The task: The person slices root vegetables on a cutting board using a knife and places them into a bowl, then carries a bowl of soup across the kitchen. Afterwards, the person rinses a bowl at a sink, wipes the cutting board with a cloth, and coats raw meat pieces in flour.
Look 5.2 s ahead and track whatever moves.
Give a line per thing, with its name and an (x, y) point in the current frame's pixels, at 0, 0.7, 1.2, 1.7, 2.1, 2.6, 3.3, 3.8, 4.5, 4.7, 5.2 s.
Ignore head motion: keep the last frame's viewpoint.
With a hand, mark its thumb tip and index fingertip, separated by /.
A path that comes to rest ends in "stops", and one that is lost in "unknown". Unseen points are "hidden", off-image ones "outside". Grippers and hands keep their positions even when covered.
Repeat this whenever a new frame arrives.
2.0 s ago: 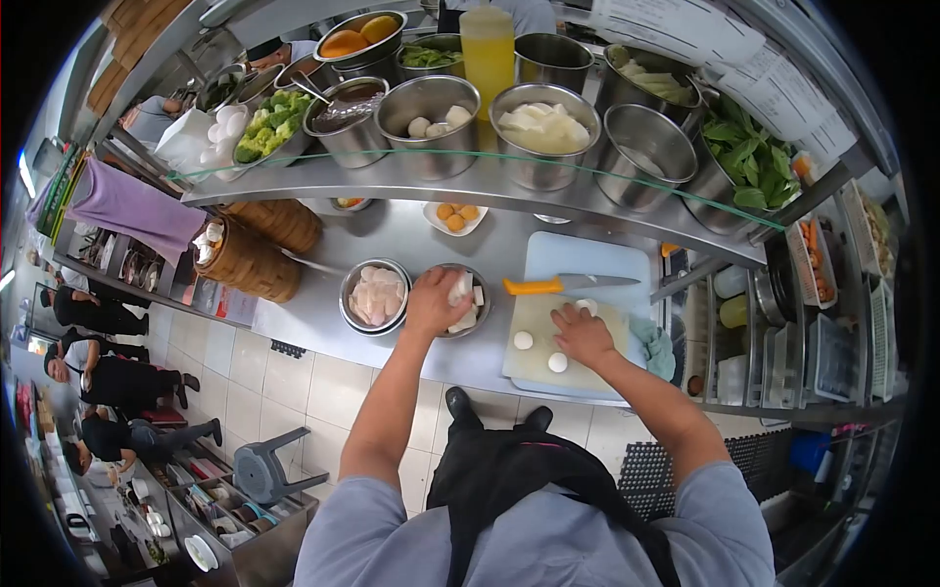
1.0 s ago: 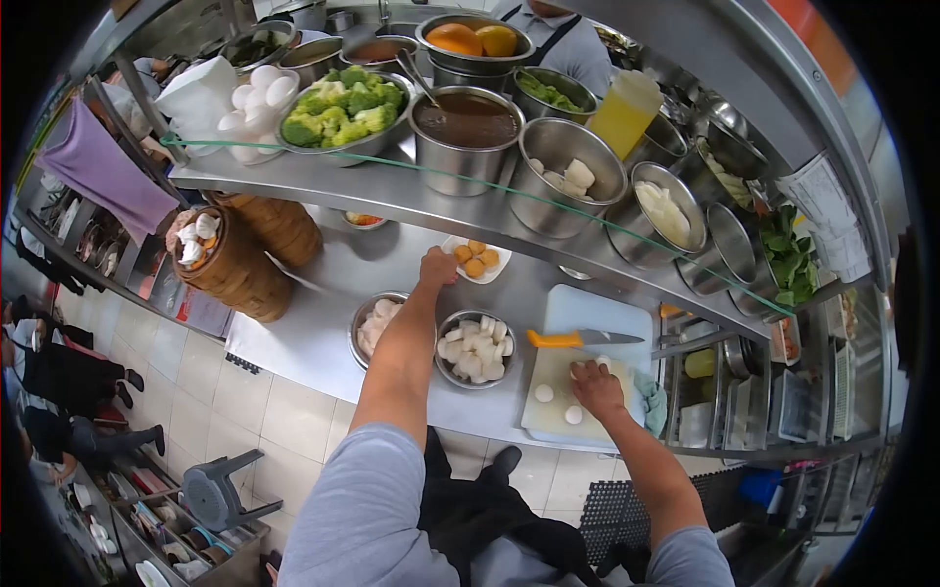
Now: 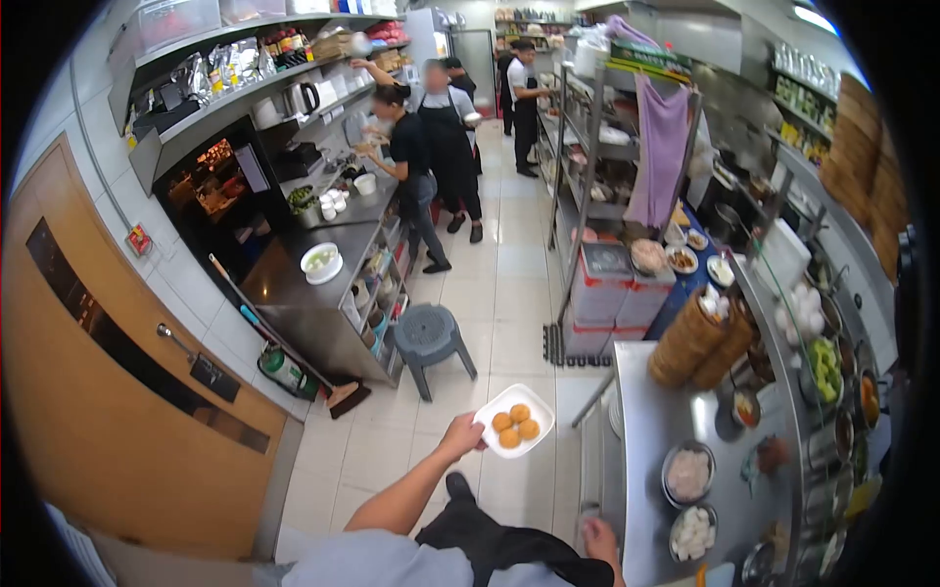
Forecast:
white square dish with four golden balls: (515, 423) (324, 310) (281, 290) (299, 262) (299, 262) (299, 262) hidden hidden hidden hidden hidden
white soup bowl on a saucer: (320, 261) (320, 261) (320, 261) (321, 261) (324, 265) (348, 258) (542, 365) (638, 425) (657, 414) (665, 415) (701, 431)
steel bowl of raw meat: (687, 474) (687, 474) (687, 474) (687, 474) (687, 474) (687, 474) (687, 474) (687, 474) (687, 474) (686, 474) (669, 491)
left hand: (480, 424)/(487, 423) (310, 327)/(314, 325) (275, 302)/(277, 304) (289, 272)/(295, 281) (302, 267)/(307, 270) (325, 250)/(332, 253) (525, 329)/(536, 339) (629, 390)/(636, 394) (653, 380)/(656, 384) (661, 381)/(664, 385) (696, 399)/(697, 406)
right hand: (586, 527)/(588, 520) (496, 385)/(498, 390) (362, 255)/(362, 262) (336, 247)/(339, 253) (336, 249)/(339, 255) (367, 254)/(372, 255) (561, 388)/(573, 392) (647, 451)/(650, 451) (665, 483)/(654, 482) (663, 493)/(656, 496) (646, 512)/(640, 513)

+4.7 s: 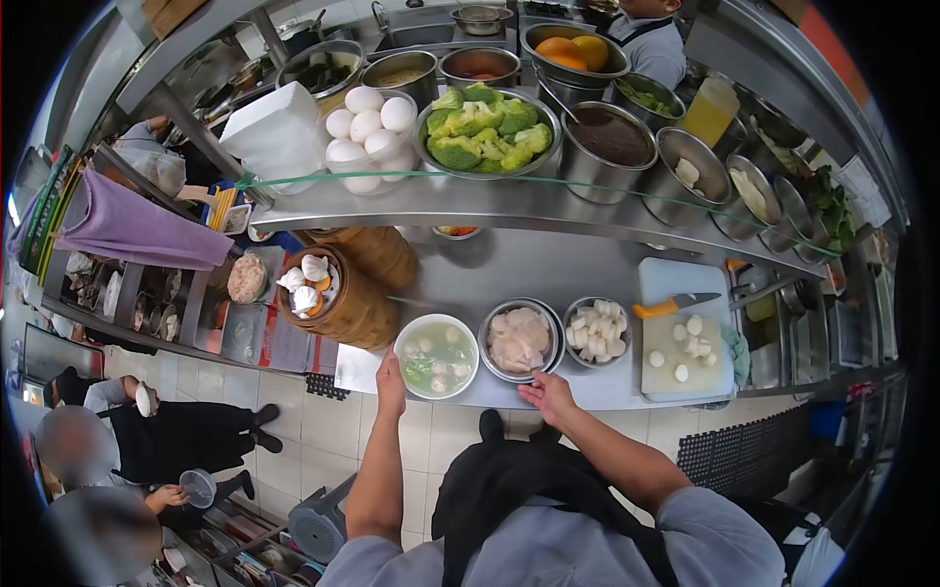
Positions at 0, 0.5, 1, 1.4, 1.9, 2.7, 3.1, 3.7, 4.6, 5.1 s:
white soup bowl on a saucer: (436, 357) (469, 305) (533, 256) (565, 248) stops
steel bowl of raw meat: (520, 340) (535, 369) stops
bunch of white slices: (695, 342) (695, 342) (695, 342) (695, 342) (695, 342) (695, 342) (692, 341) (692, 335) (625, 324) (618, 323)
left hand: (392, 355)/(398, 343) (427, 305)/(435, 299) (496, 258)/(503, 254) (536, 237)/(531, 234) (497, 324)/(497, 303) (668, 366)/(674, 351) (697, 329)/(700, 314) (695, 324)/(698, 311) (582, 322)/(599, 297) (602, 332)/(599, 305)
right hand: (535, 372)/(535, 377) (553, 399)/(552, 402) (565, 401)/(558, 407) (617, 418)/(607, 421) (620, 525)/(619, 530) (694, 359)/(702, 338) (698, 359)/(701, 342) (689, 352)/(692, 334) (636, 334)/(635, 309) (624, 337)/(613, 311)

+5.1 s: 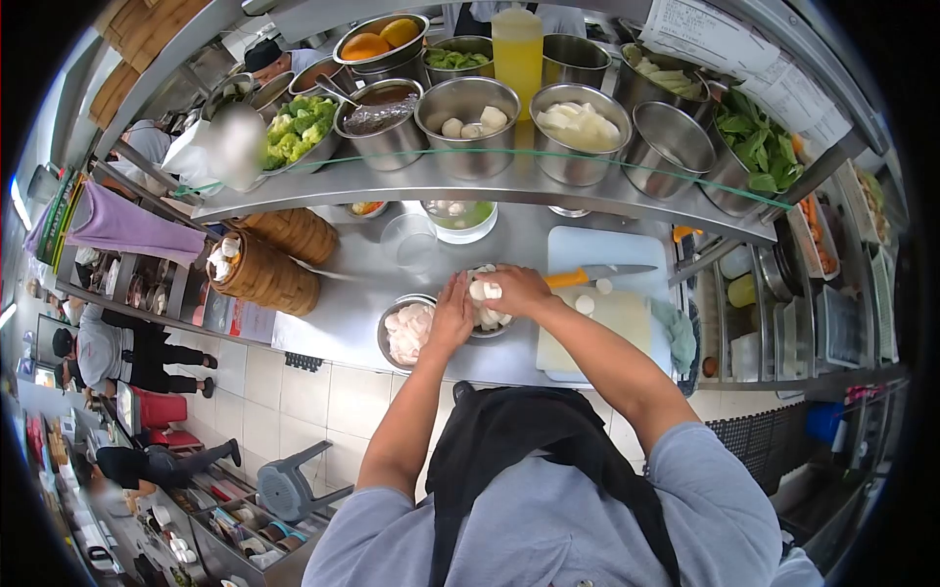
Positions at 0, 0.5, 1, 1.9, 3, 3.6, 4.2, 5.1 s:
round white slice: (585, 304) (585, 304) (585, 304) (585, 304) (585, 304) (585, 304) (585, 304) (443, 311)
left hand: (467, 299)/(465, 272) (470, 310)/(467, 276) (470, 308)/(465, 278) (481, 328)/(463, 315) (482, 282)/(484, 267) (473, 275)/(471, 263) (564, 322)/(574, 310) (451, 321)/(439, 304)
right hand: (490, 305)/(481, 278) (494, 259)/(500, 248) (477, 284)/(481, 264) (489, 282)/(489, 270) (508, 276)/(499, 266) (498, 286)/(500, 268) (609, 285)/(616, 274) (494, 312)/(486, 293)

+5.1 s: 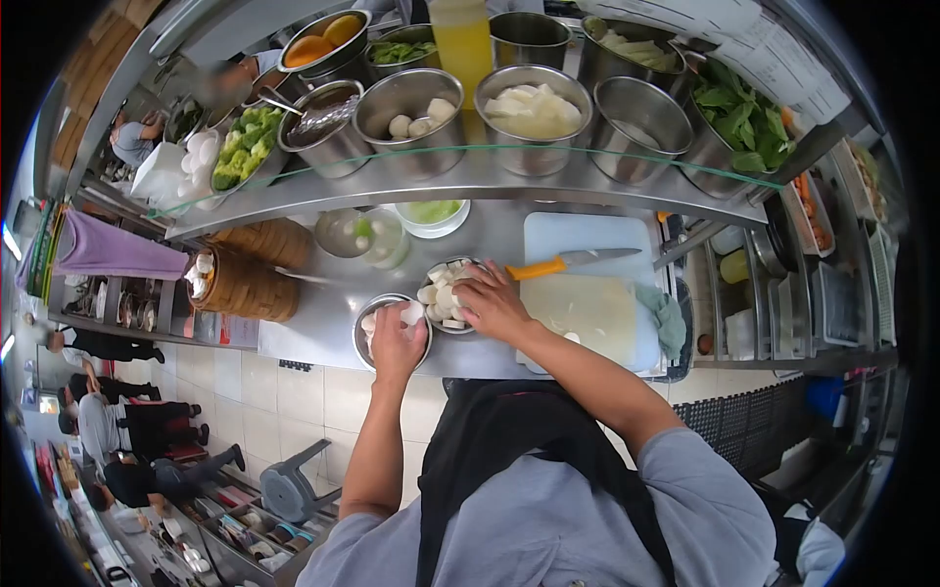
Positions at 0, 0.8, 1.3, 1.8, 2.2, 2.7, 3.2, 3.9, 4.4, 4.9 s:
steel bowl of raw meat: (389, 332) (389, 332) (389, 332) (389, 332) (389, 332) (391, 334) (397, 333) (354, 329) (330, 318) (330, 318)
steel bowl of white slices: (452, 295) (452, 295) (452, 295) (452, 295) (452, 295) (457, 296) (464, 287) (462, 264) (470, 255) (474, 250)
round white slice: (571, 338) (553, 331) (470, 321) hidden hidden hidden hidden hidden hidden hidden
round white slice: (413, 313) (423, 316) (414, 323) (456, 316) hidden hidden hidden hidden hidden hidden
left hand: (421, 323)/(408, 306) (430, 326)/(420, 309) (420, 331)/(409, 316) (458, 328)/(453, 306) (469, 324)/(474, 304) (373, 345)/(365, 333) (359, 358)/(354, 353) (322, 343)/(320, 346) (298, 343)/(301, 342) (362, 446)/(364, 447)
right hand: (466, 310)/(455, 291) (554, 342)/(554, 320) (471, 330)/(479, 310) (483, 334)/(490, 316) (496, 320)/(499, 317) (486, 309)/(488, 307) (493, 309)/(498, 300) (483, 290)/(488, 283) (486, 280)/(488, 274) (534, 309)/(537, 303)

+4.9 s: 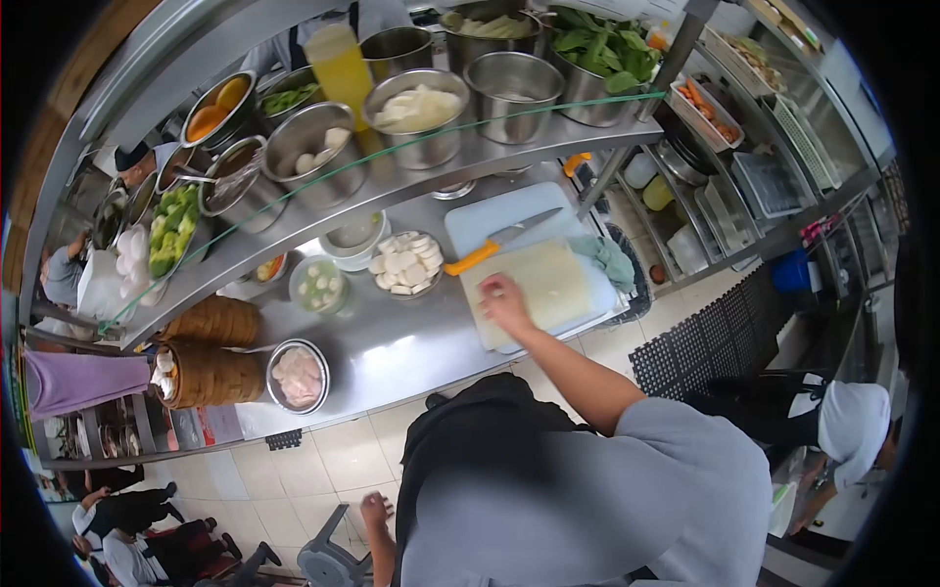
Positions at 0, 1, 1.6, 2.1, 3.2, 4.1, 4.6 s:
knife with orange handle: (501, 242) (504, 248) (513, 267) (680, 256) (539, 270) (515, 280) (515, 280)
cream cutting board: (529, 293) (530, 297) (536, 297) (694, 237) (540, 277) (525, 275) (525, 275)
green cloth: (605, 261) (605, 261) (605, 261) (605, 261) (605, 261) (614, 236) (545, 271)
left hand: (377, 490)/(379, 491) (492, 277)/(485, 260) (504, 311)/(495, 297) (672, 294)/(662, 285) (545, 325)/(537, 304) (460, 343)/(454, 331) (305, 328)/(306, 329)
right hand: (482, 294)/(482, 288) (582, 267)/(584, 273) (590, 284)/(574, 273) (737, 239)/(727, 232) (593, 257)/(582, 255) (628, 241)/(621, 227) (554, 298)/(553, 270)

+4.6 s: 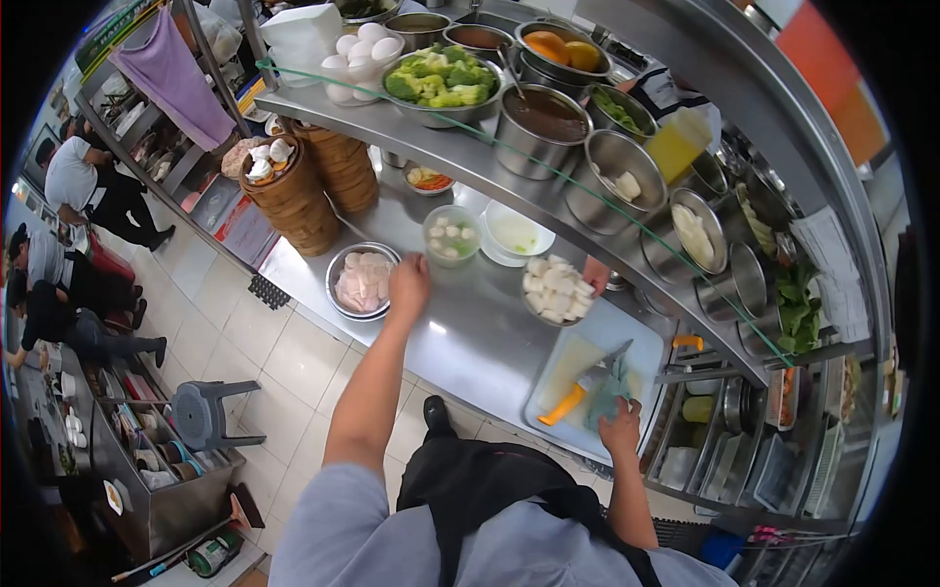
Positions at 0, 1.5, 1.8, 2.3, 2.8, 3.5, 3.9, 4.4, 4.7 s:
clear round plastic container: (452, 235) (450, 347) (429, 358) (259, 402) (135, 434) (107, 452) stops
left hand: (424, 259)/(419, 259) (420, 362)/(415, 362) (391, 373)/(386, 373) (220, 435)/(218, 432) (125, 459)/(127, 461) (103, 469)/(104, 470) (103, 470)/(104, 469) (87, 458)/(89, 456) (171, 443)/(176, 438)
right hand: (603, 421)/(619, 402) (477, 345)/(481, 346) (453, 357)/(458, 357) (270, 400)/(273, 401) (127, 420)/(129, 418) (101, 441)/(102, 439) (102, 444)/(103, 442) (157, 423)/(159, 424) (250, 442)/(260, 447)

